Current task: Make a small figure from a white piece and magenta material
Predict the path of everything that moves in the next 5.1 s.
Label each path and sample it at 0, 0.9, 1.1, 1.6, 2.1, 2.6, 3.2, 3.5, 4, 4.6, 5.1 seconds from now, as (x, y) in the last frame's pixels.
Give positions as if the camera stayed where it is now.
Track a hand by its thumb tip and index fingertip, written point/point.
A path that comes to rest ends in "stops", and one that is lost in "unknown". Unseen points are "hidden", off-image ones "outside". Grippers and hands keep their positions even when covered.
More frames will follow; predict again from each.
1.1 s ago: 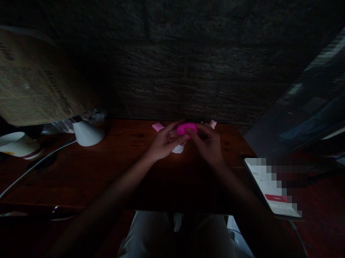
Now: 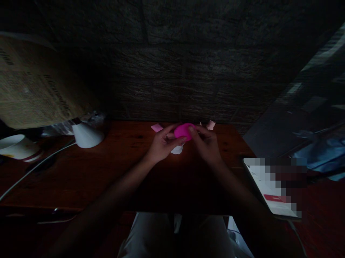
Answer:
left hand: (187, 139)/(184, 126) (183, 135)/(178, 123) (186, 139)/(184, 128) (185, 141)/(183, 124) (180, 138)/(180, 123) (183, 140)/(182, 126) (184, 142)/(182, 129) (184, 142)/(183, 129) (179, 138)/(183, 128) (176, 127)/(180, 129) (178, 129)/(179, 128)
right hand: (187, 128)/(183, 132) (189, 127)/(188, 127) (184, 133)/(186, 124) (185, 138)/(186, 128) (184, 138)/(184, 122) (183, 141)/(179, 136) (183, 143)/(179, 138) (181, 144)/(177, 139) (180, 137)/(181, 124) (181, 135)/(183, 123) (181, 136)/(184, 121)

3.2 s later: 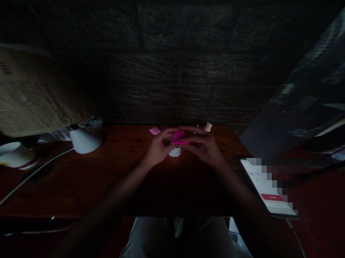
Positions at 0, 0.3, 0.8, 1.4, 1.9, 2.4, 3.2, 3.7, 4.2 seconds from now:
left hand: (182, 144)/(180, 132) (182, 145)/(181, 132) (177, 140)/(180, 131) (173, 130)/(178, 132) (175, 132)/(177, 131) (175, 128)/(179, 133) (175, 128)/(178, 130) (174, 127)/(182, 128) (180, 134)/(184, 128)
right hand: (181, 146)/(177, 141) (179, 147)/(175, 142) (178, 140)/(178, 127) (179, 138)/(181, 126) (178, 139)/(181, 124) (176, 143)/(176, 128) (176, 143)/(175, 133) (178, 139)/(180, 133) (179, 141)/(179, 124)

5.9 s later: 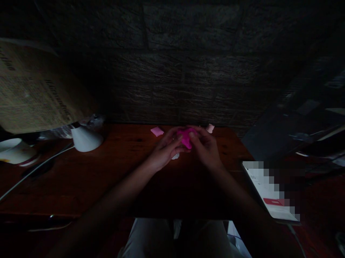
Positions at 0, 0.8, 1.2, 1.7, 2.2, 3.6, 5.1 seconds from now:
magenta clay lump: (187, 138) (183, 138) (182, 140) (181, 140) (182, 140) (167, 140) (164, 144)
left hand: (183, 135)/(186, 129) (190, 146)/(186, 128) (186, 138)/(185, 130) (180, 131)/(184, 136) (174, 125)/(186, 125) (178, 138)/(175, 128) (161, 117)/(169, 147)
right hand: (189, 133)/(186, 128) (183, 136)/(185, 133) (183, 139)/(182, 130) (176, 146)/(176, 133) (180, 139)/(180, 133) (190, 130)/(184, 141) (177, 143)/(178, 132)

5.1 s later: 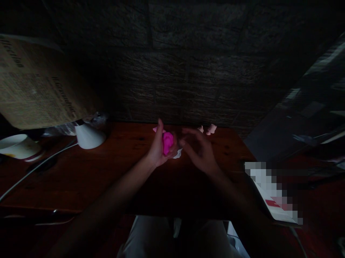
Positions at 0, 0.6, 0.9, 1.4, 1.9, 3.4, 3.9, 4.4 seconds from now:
magenta clay lump: (168, 143) (172, 145) (172, 147) (177, 137) (168, 139) (164, 142) (168, 138) (164, 140)
left hand: (164, 116)/(172, 146) (181, 138)/(181, 132) (183, 132)/(180, 142) (177, 125)/(184, 126) (169, 118)/(172, 132) (166, 117)/(163, 136) (179, 133)/(174, 127) (165, 115)/(169, 133)
right hand: (180, 142)/(181, 131) (186, 137)/(182, 136) (196, 129)/(188, 138) (196, 128)/(188, 141) (194, 129)/(185, 139) (191, 130)/(184, 140) stops

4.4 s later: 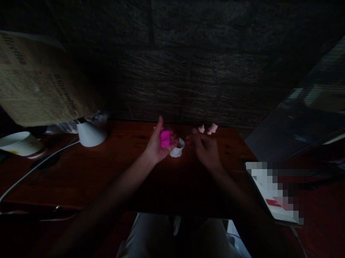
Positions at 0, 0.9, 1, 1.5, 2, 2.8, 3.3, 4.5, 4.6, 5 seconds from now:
magenta clay lump: (165, 138) (169, 139) (170, 140) (164, 143) (168, 143) (171, 141) (163, 141) (162, 137) (162, 135) (180, 129)
left hand: (167, 114)/(170, 132) (175, 121)/(176, 129) (176, 123)/(175, 130) (165, 113)/(165, 136) (179, 122)/(180, 130) (176, 130)/(176, 130) (165, 114)/(161, 138) (163, 117)/(163, 135) (165, 117)/(164, 133) (174, 120)/(177, 119)

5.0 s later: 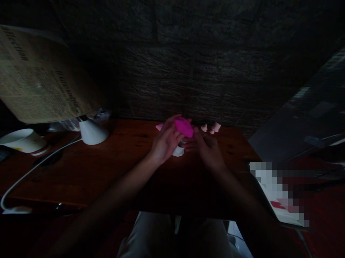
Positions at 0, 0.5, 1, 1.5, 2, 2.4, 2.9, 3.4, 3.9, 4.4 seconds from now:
magenta clay lump: (183, 128) (195, 142) (204, 143) (204, 144) (208, 139) (211, 142) (216, 146) (214, 146) (204, 143) (174, 137)
left hand: (177, 119)/(180, 117) (196, 140)/(195, 136) (159, 114)/(166, 118) (165, 119)/(176, 126) (165, 119)/(177, 126) (164, 119)/(177, 126) (165, 120)/(178, 127) (169, 123)/(181, 133) (201, 149)/(205, 133) (163, 117)/(178, 134)
right hand: (194, 127)/(185, 136) (197, 124)/(184, 133) (198, 125)/(198, 136) (197, 129)/(199, 128) (207, 121)/(204, 127) (207, 120)/(211, 133) (217, 116)/(218, 141) (210, 116)/(216, 142) (209, 118)/(197, 125) (216, 117)/(194, 123)

